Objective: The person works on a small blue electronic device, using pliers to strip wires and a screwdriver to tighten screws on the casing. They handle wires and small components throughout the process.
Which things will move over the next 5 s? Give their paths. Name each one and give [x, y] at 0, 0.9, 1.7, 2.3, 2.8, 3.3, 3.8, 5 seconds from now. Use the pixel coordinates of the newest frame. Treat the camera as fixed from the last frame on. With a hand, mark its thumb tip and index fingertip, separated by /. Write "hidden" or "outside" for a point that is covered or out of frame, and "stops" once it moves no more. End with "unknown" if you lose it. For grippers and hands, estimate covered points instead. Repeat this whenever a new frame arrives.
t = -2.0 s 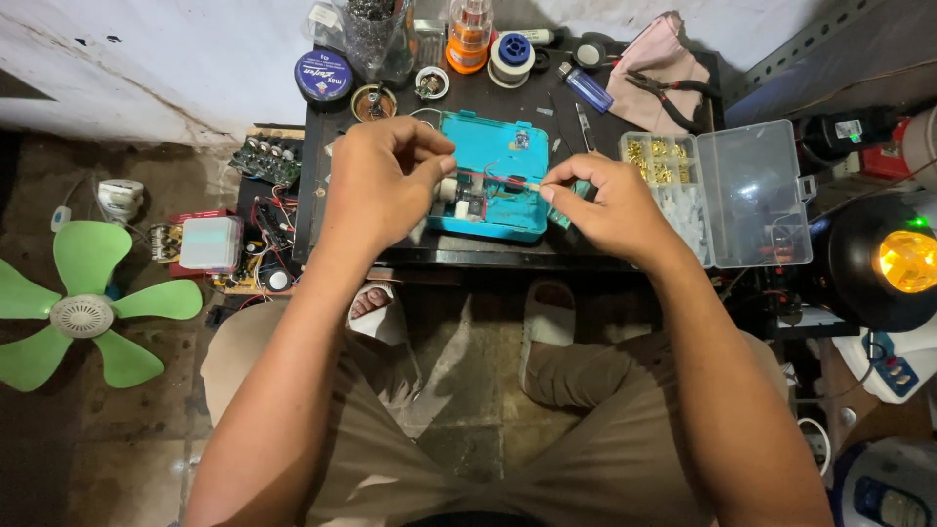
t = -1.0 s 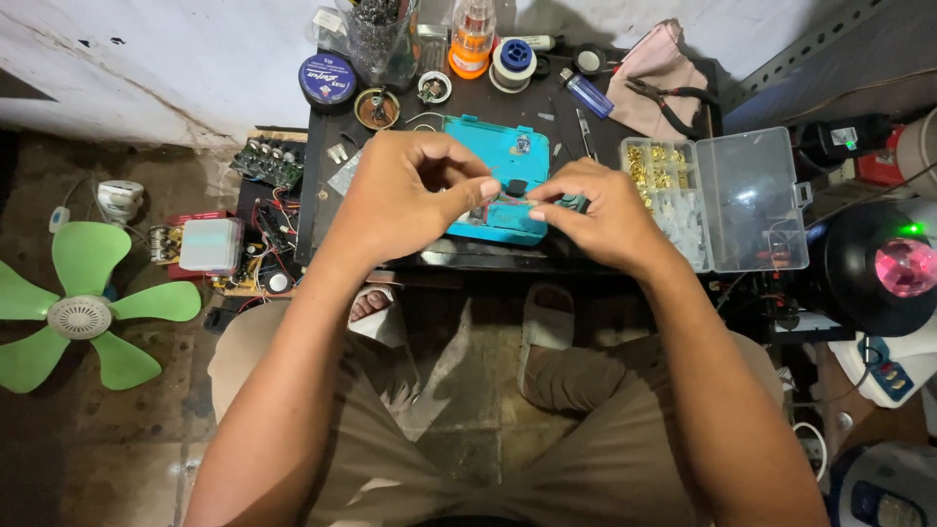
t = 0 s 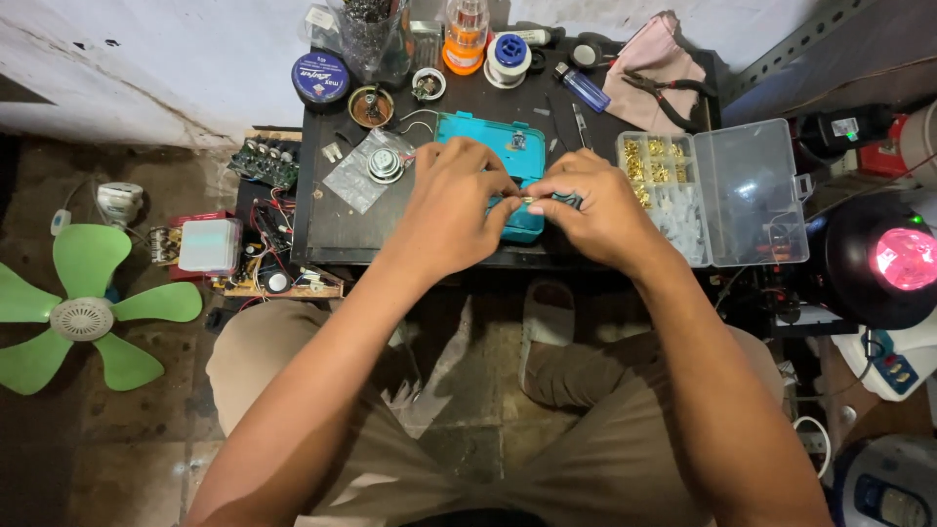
thin red and black wires: [515, 198] [514, 196] [513, 195] [513, 191] [513, 193] [509, 192] [510, 192] [494, 183]
left hand: [513, 203]/[510, 199] [511, 195]/[505, 210] [510, 196]/[507, 207] [504, 194]/[503, 197] [511, 195]/[502, 198] [506, 195]/[503, 197] [501, 197]/[505, 197] [488, 189]/[485, 198]
right hand: [529, 205]/[529, 201] [530, 200]/[536, 198] [525, 199]/[530, 198] [531, 196]/[528, 194] [530, 200]/[531, 196] [527, 197]/[523, 199] [529, 195]/[525, 199] [535, 183]/[533, 191]

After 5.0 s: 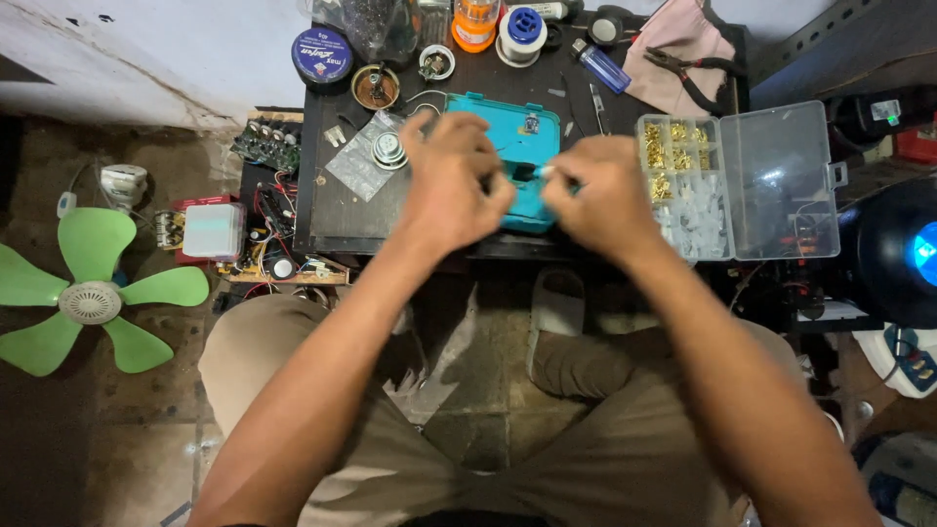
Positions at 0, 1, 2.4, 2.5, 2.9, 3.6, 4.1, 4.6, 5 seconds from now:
thin red and black wires: [505, 170] [509, 171] [485, 157] [485, 157] [485, 157] [485, 157] [485, 157] [485, 157] [507, 158]
left hand: [498, 176]/[494, 186] [490, 156]/[491, 165] [370, 51]/[363, 7] [394, 49]/[389, 8] [399, 16]/outside [374, 52]/[378, 30] [386, 34]/[393, 11] [488, 133]/[496, 130] [489, 143]/[488, 155]
right hand: [548, 170]/[546, 179] [643, 101]/[655, 75] [632, 72]/[631, 62] [636, 91]/[633, 78] [682, 120]/[677, 107] [625, 89]/[622, 80] [592, 141]/[599, 143] [587, 129]/[593, 140] [582, 94]/[590, 91]

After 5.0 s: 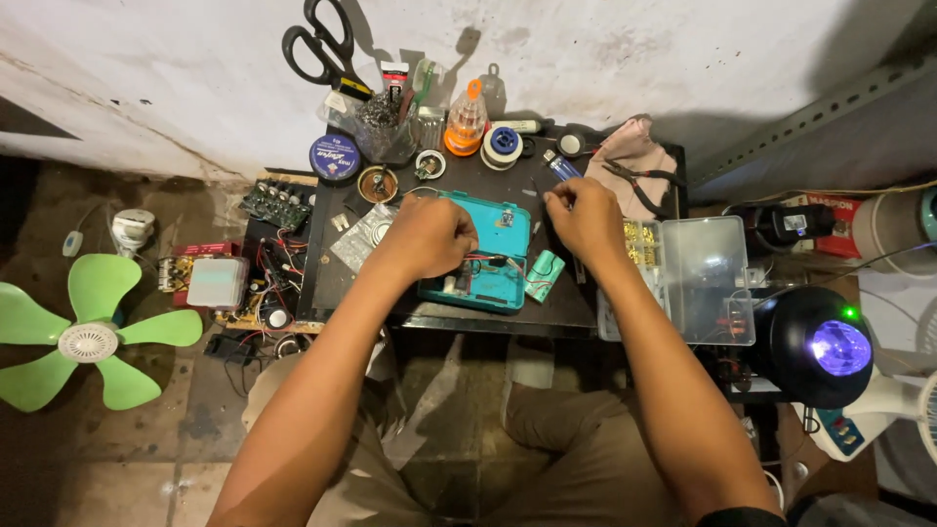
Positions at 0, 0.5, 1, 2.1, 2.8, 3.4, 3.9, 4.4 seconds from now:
thin red and black wires: [483, 256] [483, 258] [485, 260] [469, 255] [480, 231] [475, 252] stops
left hand: [470, 241]/[469, 250] [465, 248]/[464, 249] [468, 245]/[470, 243] [456, 216]/[460, 211] [483, 194]/[485, 183] [462, 222]/[468, 215] [462, 235]/[468, 230] [463, 240]/[469, 238]
right hand: [549, 198]/[556, 195] [547, 200]/[550, 198] [544, 185]/[542, 179] [586, 169]/[581, 174] [478, 212]/[486, 212] [511, 229]/[511, 221] [493, 234]/[487, 225] [489, 236]/[484, 230]

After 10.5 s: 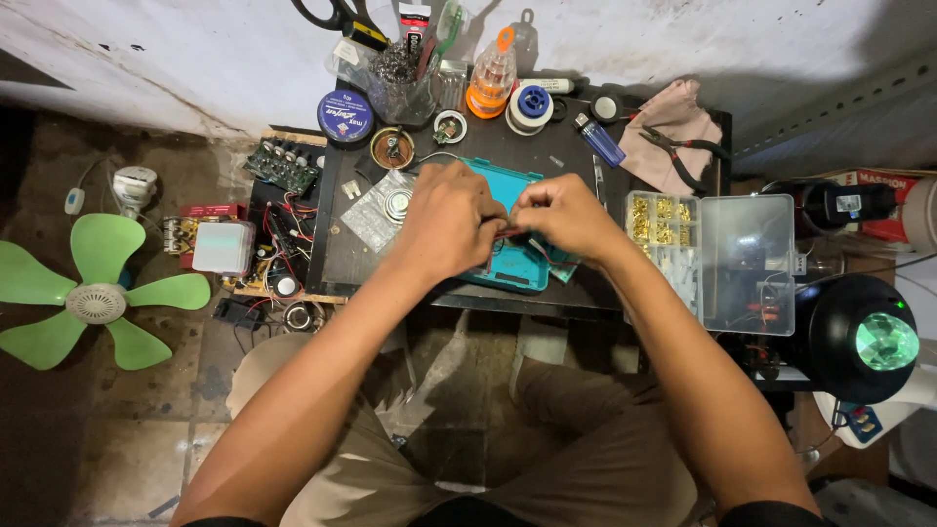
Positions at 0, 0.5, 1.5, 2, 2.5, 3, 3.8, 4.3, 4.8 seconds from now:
green battery pack: [565, 265] [565, 265] [565, 265] [565, 265] [571, 256] [581, 280] stops
right hand: [507, 224]/[520, 225] [527, 201]/[523, 190] [507, 217]/[513, 216] [556, 190]/[551, 179] [558, 284]/[571, 230] [562, 248]/[575, 223] [512, 207]/[518, 220] [509, 204]/[518, 223] [513, 211]/[521, 223]

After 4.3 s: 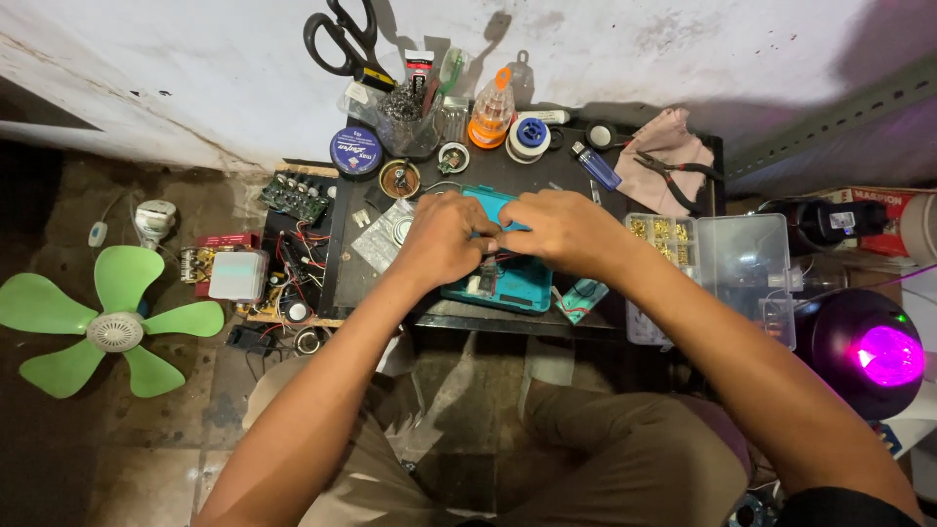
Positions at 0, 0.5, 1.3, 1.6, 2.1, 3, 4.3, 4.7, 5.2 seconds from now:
black-handled pliers: [666, 168] [666, 168] [666, 168] [666, 168] [666, 168] [666, 168] [694, 160] [621, 214] [545, 242]
right hand: [511, 228]/[520, 246] [515, 235]/[523, 246] [524, 224]/[516, 226] [512, 228]/[507, 239] [505, 229]/[513, 245] [503, 241]/[503, 235] [691, 183]/[703, 153] [616, 229]/[606, 206] [555, 259]/[552, 225]

